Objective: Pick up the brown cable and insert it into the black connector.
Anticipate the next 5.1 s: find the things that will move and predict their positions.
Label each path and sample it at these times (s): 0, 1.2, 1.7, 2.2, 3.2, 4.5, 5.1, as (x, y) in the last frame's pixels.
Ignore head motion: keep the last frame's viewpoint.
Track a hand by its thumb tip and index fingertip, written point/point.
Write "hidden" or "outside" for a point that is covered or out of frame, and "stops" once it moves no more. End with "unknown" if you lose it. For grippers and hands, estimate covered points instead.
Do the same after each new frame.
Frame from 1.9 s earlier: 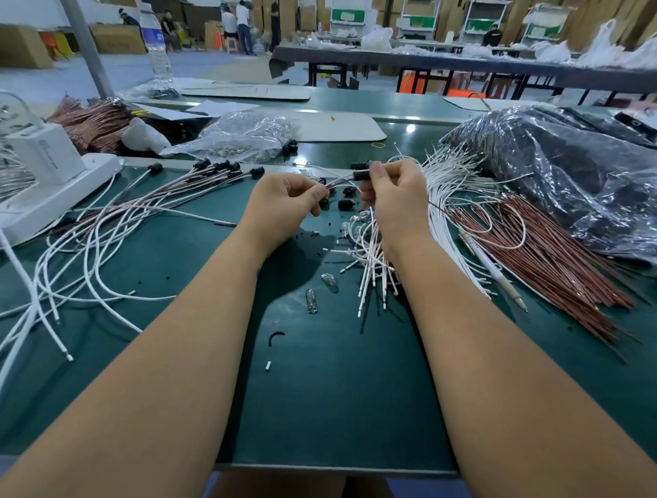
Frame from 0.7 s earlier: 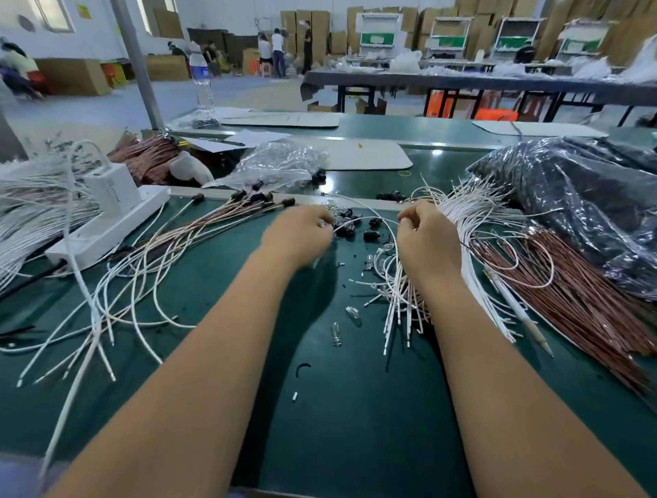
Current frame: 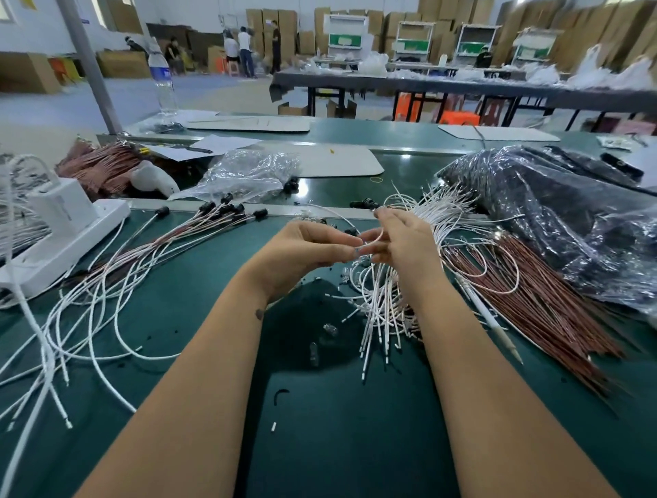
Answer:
white cable: (377, 237) hidden (376, 221) (399, 227) (360, 253) (347, 264) (350, 265)
left hand: (356, 259)/(361, 246) (349, 240)/(371, 214) (351, 224)/(379, 231) (327, 218)/(342, 208) (335, 245)/(354, 226) (319, 232)/(322, 220) (324, 234)/(328, 223)
right hand: (379, 210)/(372, 215) (354, 221)/(344, 219) (418, 207)/(404, 199) (455, 218)/(443, 210) (373, 228)/(367, 245) (354, 231)/(351, 235) (356, 230)/(352, 234)

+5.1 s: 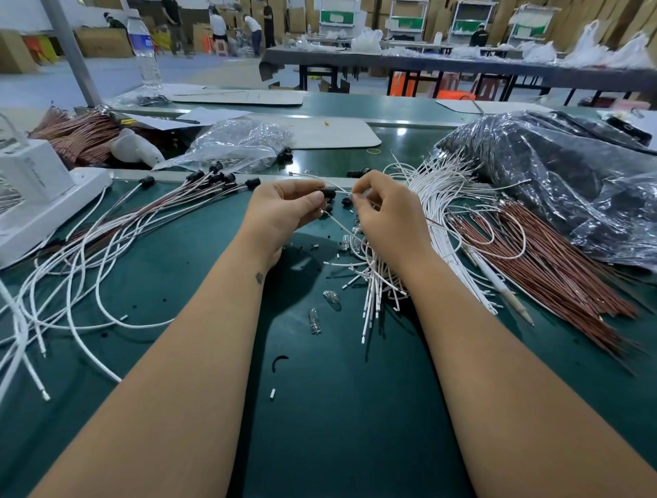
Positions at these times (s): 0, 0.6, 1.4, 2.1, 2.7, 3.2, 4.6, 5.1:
black connector: (328, 193) (330, 192) (338, 203) (337, 202) (373, 197) (381, 189) (331, 193) (347, 201)
white cable: (349, 232) (350, 235) (345, 232) (336, 228) (307, 178) (289, 184) (195, 261) (186, 264)
brown cable: (435, 223) (436, 223) (429, 221) (429, 220) (450, 230) (455, 232) (449, 230) (443, 228)
left hand: (321, 199)/(325, 187) (322, 194)/(328, 193) (332, 197)/(334, 204) (333, 186)/(334, 208) (243, 178)/(251, 181) (260, 182)/(266, 185) (318, 191)/(322, 194) (334, 200)/(335, 202)
right hand: (355, 194)/(351, 198) (352, 196)/(347, 201) (345, 201)/(343, 209) (350, 208)/(334, 194) (376, 195)/(375, 196) (380, 189)/(379, 187) (367, 188)/(360, 188) (359, 194)/(355, 197)

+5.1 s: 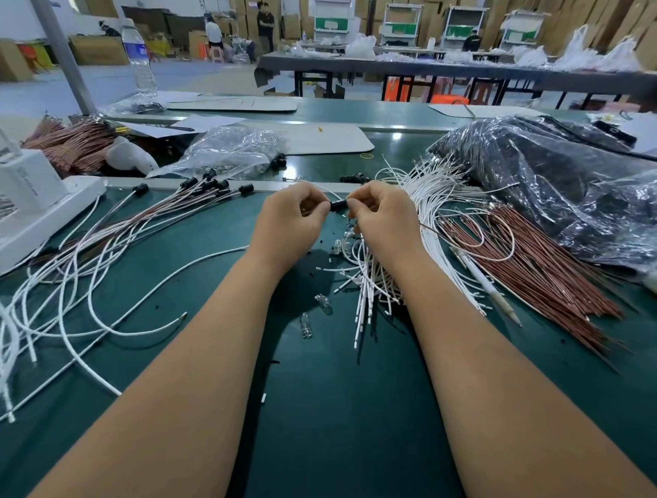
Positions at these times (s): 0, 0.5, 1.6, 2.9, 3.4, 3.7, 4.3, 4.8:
black connector: (339, 205) (329, 191) (334, 189) (347, 190) (337, 186) (345, 189) (322, 192) (332, 200)
white cable: (180, 270) (183, 286) (198, 292) (198, 294) (192, 298) (194, 299) (178, 293) (179, 294)
brown cable: (433, 231) hidden (438, 211) (445, 190) (411, 198) (413, 199) (432, 183) (421, 181)
left hand: (325, 205)/(326, 207) (319, 188)/(321, 190) (322, 188)/(325, 197) (331, 193)/(336, 200) (324, 189)/(328, 196) (332, 194)/(334, 197) (311, 193)/(315, 201) (320, 198)/(322, 205)
right hand: (350, 198)/(347, 202) (421, 199)/(410, 191) (365, 184)/(360, 183) (419, 179)/(414, 176) (342, 207)/(331, 198) (336, 205)/(331, 202) (386, 185)/(384, 179) (358, 195)/(355, 192)

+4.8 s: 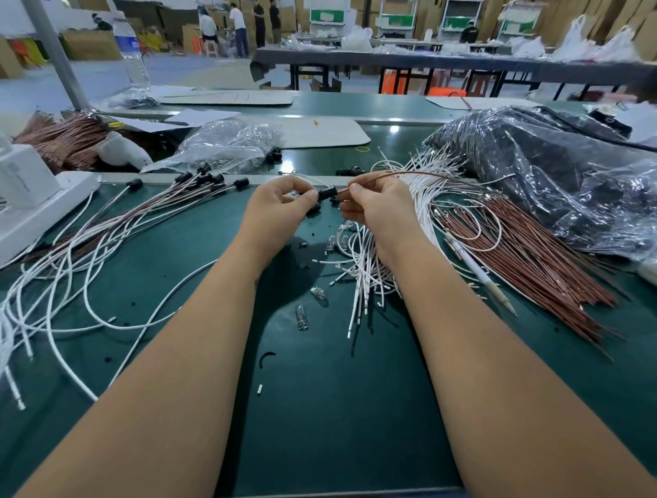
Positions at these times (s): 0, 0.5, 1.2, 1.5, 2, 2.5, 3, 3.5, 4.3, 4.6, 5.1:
black connector: (327, 193) (333, 194) (355, 179) (344, 183) (328, 189) (327, 189) (327, 192) (329, 191) (327, 194) (303, 179) (311, 193)
white cable: (174, 289) (178, 288) (187, 277) (175, 275) (145, 286) (145, 287) (143, 291) (142, 293) (140, 296) (136, 298) (133, 301)
brown cable: (416, 173) (412, 179) (335, 183) (314, 193) (219, 238) (216, 240) (214, 245) (213, 245) (203, 247) (198, 251) (198, 255)
left hand: (315, 191)/(317, 198) (318, 195)/(323, 199) (269, 202)/(267, 207) (316, 204)/(321, 199) (316, 197)/(322, 196) (315, 196)/(320, 194) (317, 200)/(319, 206) (314, 200)/(318, 206) (318, 204)/(324, 206) (295, 189)/(301, 195) (302, 199)/(304, 208)
right hand: (353, 187)/(350, 184) (344, 180)/(332, 202) (353, 182)/(353, 179) (339, 190)/(336, 184) (337, 180)/(332, 189) (350, 182)/(347, 185) (347, 186)/(342, 188) (346, 182)/(340, 186) (334, 190)/(334, 195) (324, 196)/(327, 208) (325, 235)/(320, 233)

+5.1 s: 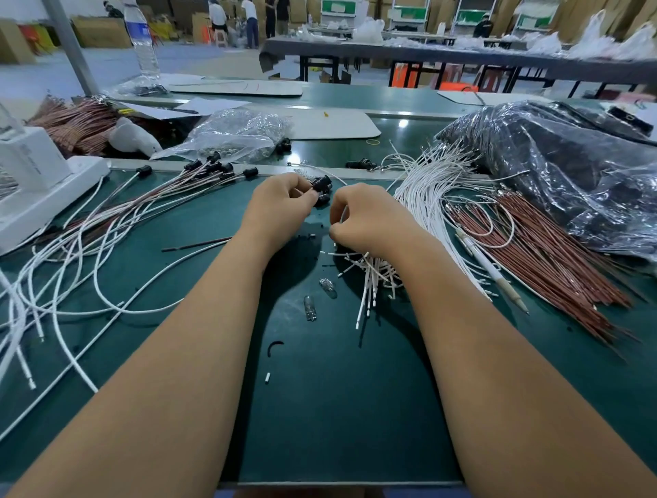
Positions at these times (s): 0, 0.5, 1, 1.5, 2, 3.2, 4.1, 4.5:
black connector: (321, 184) (323, 182) (333, 176) (338, 173) (332, 169) (342, 190) (340, 185) (342, 191)
left hand: (313, 190)/(314, 200) (315, 189)/(316, 198) (325, 185)/(328, 193) (332, 186)/(338, 190) (328, 181)/(333, 190) (330, 194)/(337, 203) stops
right hand: (335, 227)/(330, 225) (329, 225)/(334, 219) (353, 177)/(349, 190) (339, 191)/(337, 188) (333, 188)/(336, 186) (358, 181)/(355, 176) (354, 181)/(353, 175) (357, 189)/(353, 183)

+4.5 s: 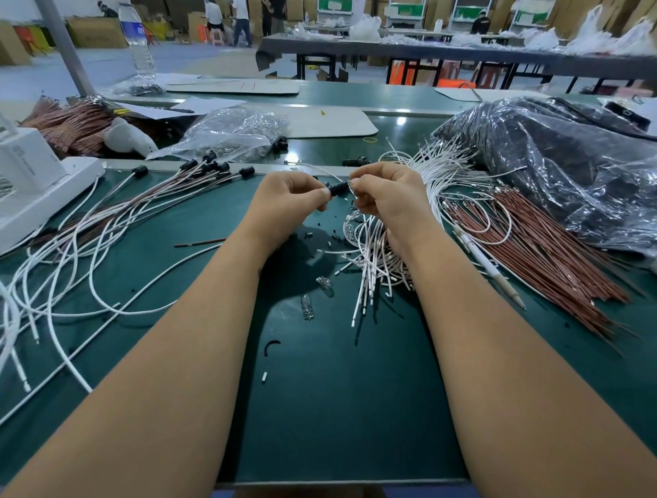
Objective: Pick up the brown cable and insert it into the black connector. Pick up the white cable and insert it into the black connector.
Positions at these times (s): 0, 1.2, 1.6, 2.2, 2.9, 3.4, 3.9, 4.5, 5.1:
black connector: (339, 189) (338, 187) (336, 189) (336, 190) (338, 181) (361, 163) hidden hidden hidden
white cable: (144, 289) (145, 286) (144, 289) (143, 292) (150, 292) (100, 377) hidden hidden hidden
brown cable: (209, 242) (209, 240) (207, 242) (211, 240) (219, 244) (315, 178) hidden hidden hidden
white cable: hidden hidden hidden hidden hidden hidden (346, 185) (363, 176) (403, 140)
left hand: (326, 191)/(328, 203) (327, 188)/(330, 199) (325, 189)/(328, 199) (325, 189)/(326, 199) (325, 183)/(330, 195) (291, 188)/(298, 208) (205, 189)/(195, 147) (312, 204)/(330, 208) (364, 207)/(375, 187)
right hand: (353, 186)/(350, 181) (352, 177)/(350, 180) (352, 176)/(352, 185) (349, 181)/(352, 189) (363, 167)/(349, 177) (374, 162)/(373, 160) (379, 184)/(368, 179) (384, 198)/(385, 208) (406, 170)/(406, 159)

